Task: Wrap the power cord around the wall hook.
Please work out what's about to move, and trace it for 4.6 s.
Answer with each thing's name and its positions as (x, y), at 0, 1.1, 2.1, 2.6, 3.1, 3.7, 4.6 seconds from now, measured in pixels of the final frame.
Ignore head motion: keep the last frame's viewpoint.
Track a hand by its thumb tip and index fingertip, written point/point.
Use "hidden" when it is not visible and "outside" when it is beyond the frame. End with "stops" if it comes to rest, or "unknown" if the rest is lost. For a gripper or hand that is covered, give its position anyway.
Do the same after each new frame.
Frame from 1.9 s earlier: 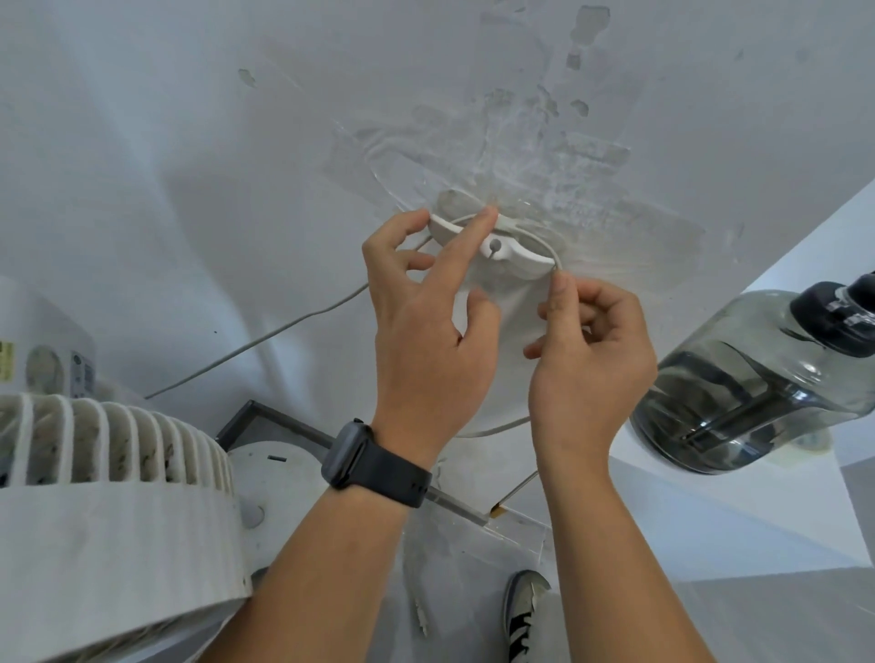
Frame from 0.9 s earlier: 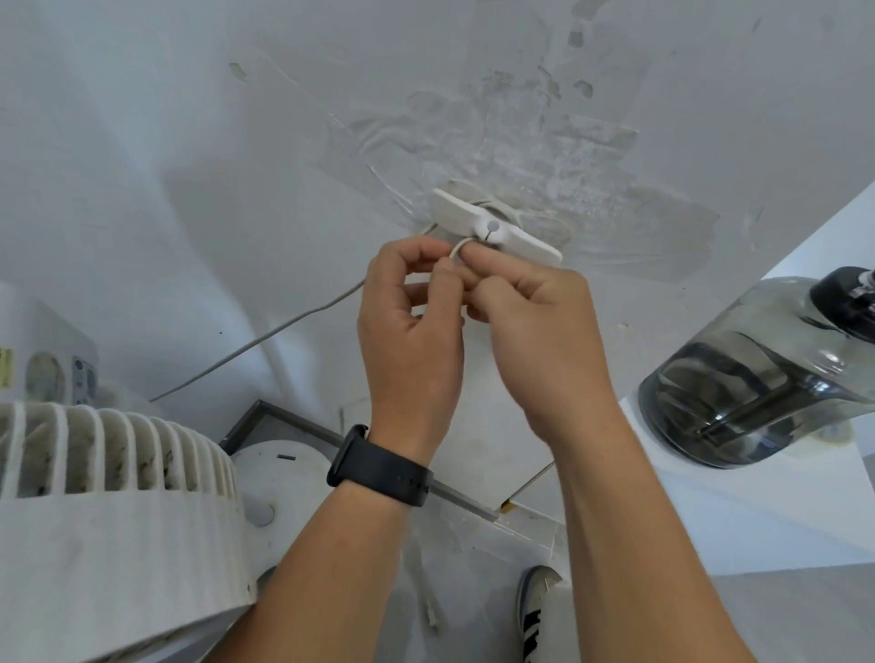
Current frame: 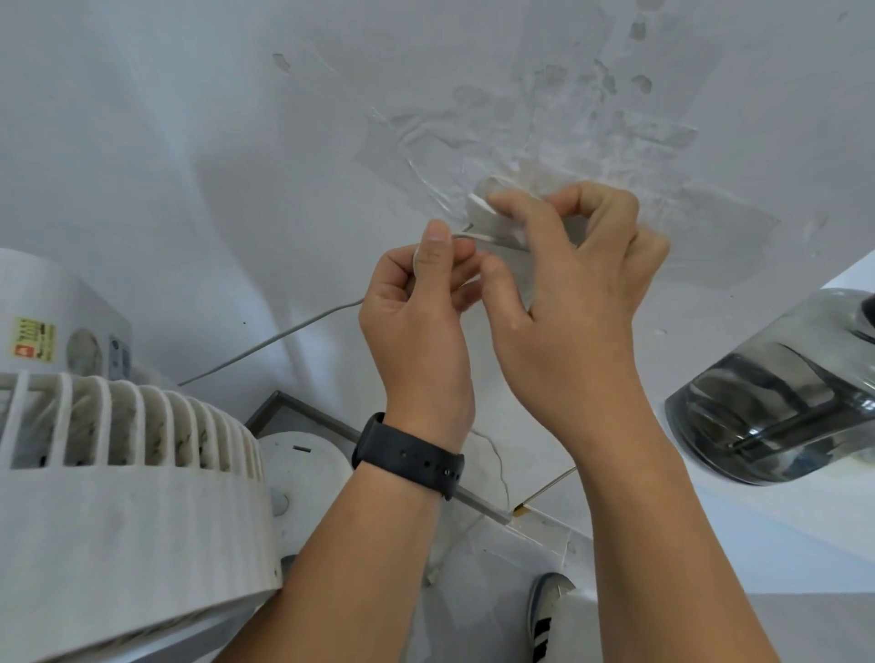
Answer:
white power cord with plug: (476, 236) (518, 211) (608, 205) (568, 224) (543, 214) (536, 209) (490, 240)
left hand: (437, 232)/(456, 256) (490, 230)/(523, 221) (551, 279)/(545, 176) (546, 294)/(552, 194) (478, 267)/(493, 201) (484, 258)/(477, 261) (450, 230)/(469, 245)
right hand: (490, 253)/(493, 196) (526, 244)/(507, 242) (656, 244)/(648, 229) (595, 304)/(598, 279) (498, 282)/(490, 255) (503, 293)/(491, 246) (489, 239)/(490, 198)

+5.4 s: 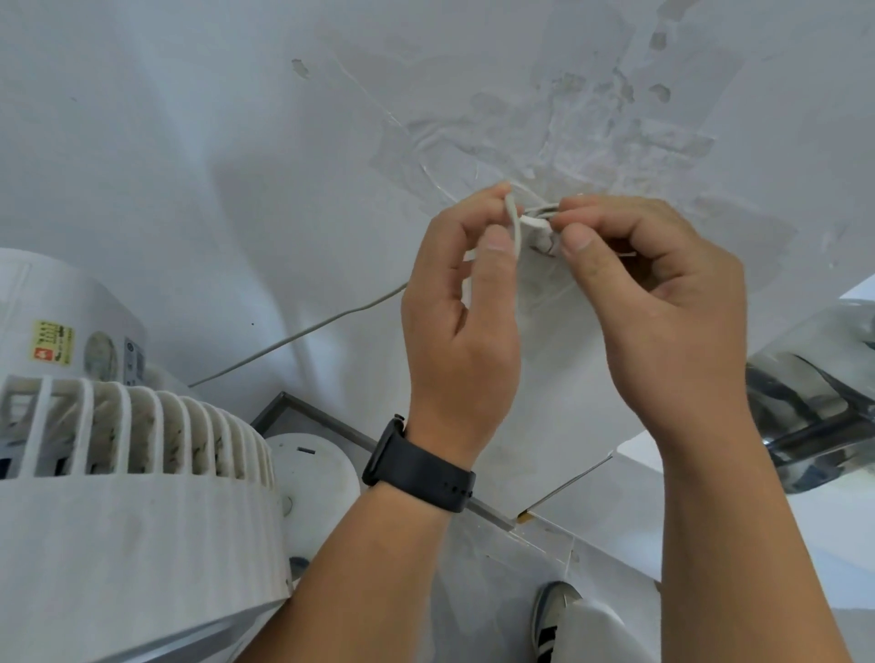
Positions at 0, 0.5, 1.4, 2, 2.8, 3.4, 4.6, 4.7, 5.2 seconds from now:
white power cord with plug: (515, 219) (577, 195) (567, 222) (554, 218) (480, 253) (487, 234) (620, 199) (616, 208) (556, 215)
left hand: (483, 236)/(511, 218) (496, 241)/(526, 196) (552, 267)/(554, 197) (485, 274)/(500, 270) (433, 234)/(405, 244) (467, 230)/(441, 212) (554, 290)/(563, 183) (555, 292)/(566, 188) (511, 276)/(510, 208)
right hand: (574, 230)/(561, 218) (605, 218)/(592, 237) (571, 293)/(557, 295) (530, 301)/(522, 326) (547, 252)/(522, 187) (491, 256)/(487, 234) (662, 242)/(661, 231) (663, 255)/(656, 253) (535, 300)/(510, 295)

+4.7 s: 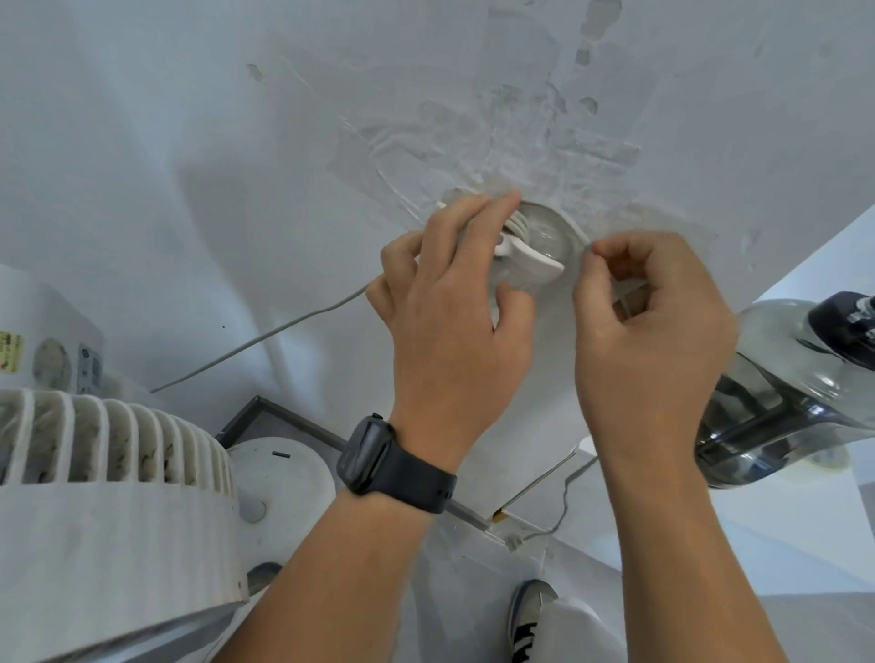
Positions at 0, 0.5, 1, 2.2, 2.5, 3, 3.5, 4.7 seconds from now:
white power cord with plug: (558, 212) (505, 219) (506, 216) (416, 209) (471, 213) (508, 213) (527, 222) (508, 214)
left hand: (504, 292)/(511, 193) (461, 277)/(456, 211) (462, 272)/(481, 301) (389, 226)/(429, 221) (430, 230)/(468, 216) (479, 238)/(492, 194) (511, 258)/(511, 193) (478, 270)/(469, 299)
right hand: (601, 257)/(595, 255) (487, 301)/(464, 296) (527, 292)/(483, 263) (468, 225)/(441, 214) (473, 250)/(461, 267) (565, 204)/(554, 211) (581, 282)/(576, 269) (533, 288)/(505, 300)

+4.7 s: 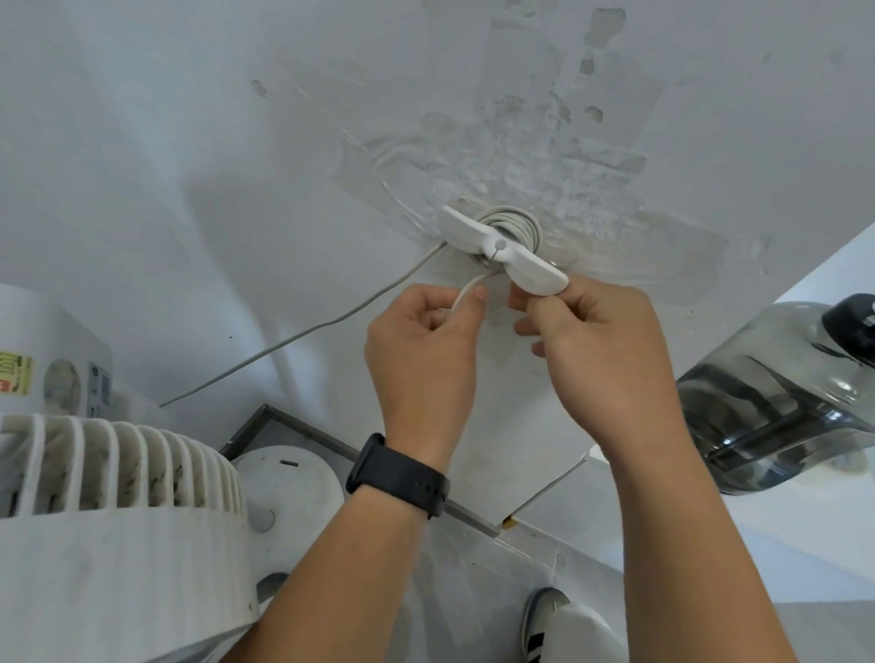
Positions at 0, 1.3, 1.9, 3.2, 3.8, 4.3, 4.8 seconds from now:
white power cord with plug: (513, 223) (389, 255) (475, 219) (531, 233) (514, 227) (512, 229) (509, 216)
left hand: (483, 280)/(475, 308) (418, 237)/(419, 263) (451, 238)/(480, 221) (499, 292)/(506, 215) (446, 292)/(447, 280) (462, 285)/(482, 306) (409, 263)/(385, 253)
right hand: (540, 297)/(511, 310) (446, 257)/(440, 245) (465, 291)/(462, 274) (492, 337)/(482, 350) (484, 317)/(491, 269) (489, 306)/(481, 267) (480, 263)/(465, 209)

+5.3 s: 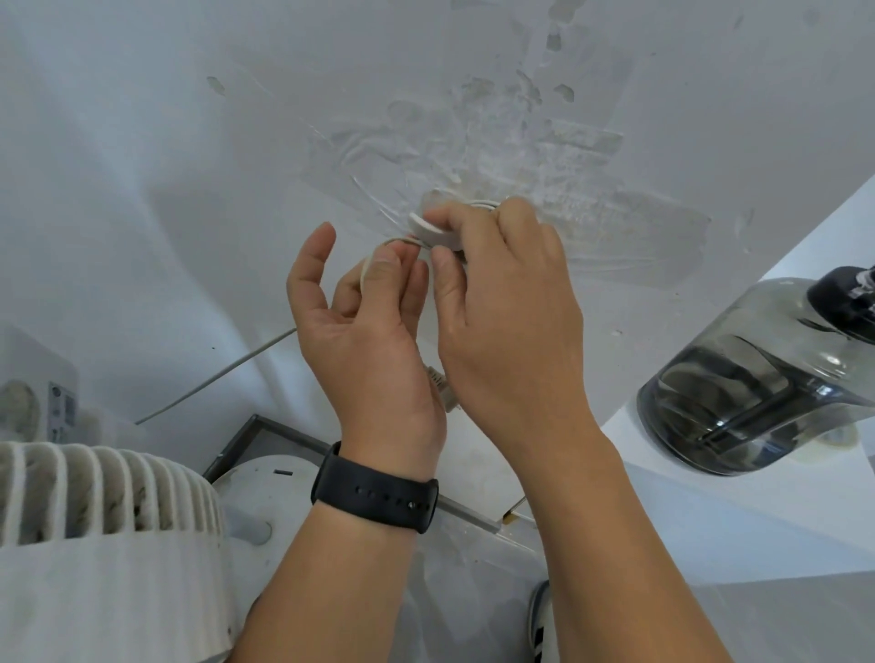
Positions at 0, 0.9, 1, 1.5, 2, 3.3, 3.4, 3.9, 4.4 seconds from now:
white power cord with plug: (479, 206) (481, 208) (479, 210) (479, 209) (510, 219) (491, 219) (491, 216) (431, 265) (474, 214)
left hand: (397, 261)/(340, 233) (399, 255)/(422, 194) (409, 251)/(441, 190) (457, 272)/(456, 201) (473, 297)/(488, 183) (431, 298)/(430, 277) (430, 298)/(424, 285) (387, 249)/(337, 259) (450, 243)/(399, 218)
right hand: (449, 246)/(439, 209) (433, 268)/(434, 214) (430, 279)/(439, 234) (509, 203)/(516, 218) (617, 217)/(619, 220) (469, 321)/(436, 268) (472, 316)/(446, 261) (489, 248)/(474, 210) (468, 241)/(479, 251)

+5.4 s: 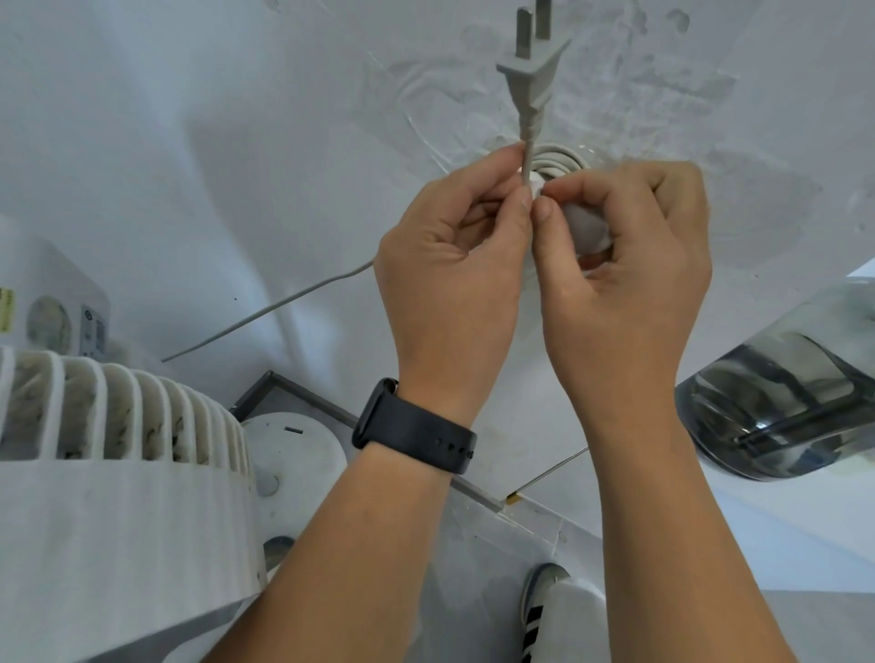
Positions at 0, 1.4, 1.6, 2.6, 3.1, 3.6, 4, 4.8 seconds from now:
white power cord with plug: (544, 161) (487, 213) (516, 213) (552, 156) (554, 171) (557, 169) stops
left hand: (515, 207)/(504, 167) (557, 202)/(488, 158) (565, 215)/(489, 165) (519, 189)/(498, 193) (519, 193)/(512, 209) (523, 200)/(508, 199) (522, 207)/(511, 196) (518, 210)/(503, 214)
right hand: (553, 197)/(556, 190) (396, 100)/(490, 110) (441, 53)/(503, 77) outside/(574, 27) (548, 255)/(534, 261) (541, 222)/(512, 255) (563, 200)/(576, 233) (548, 195)/(596, 226)

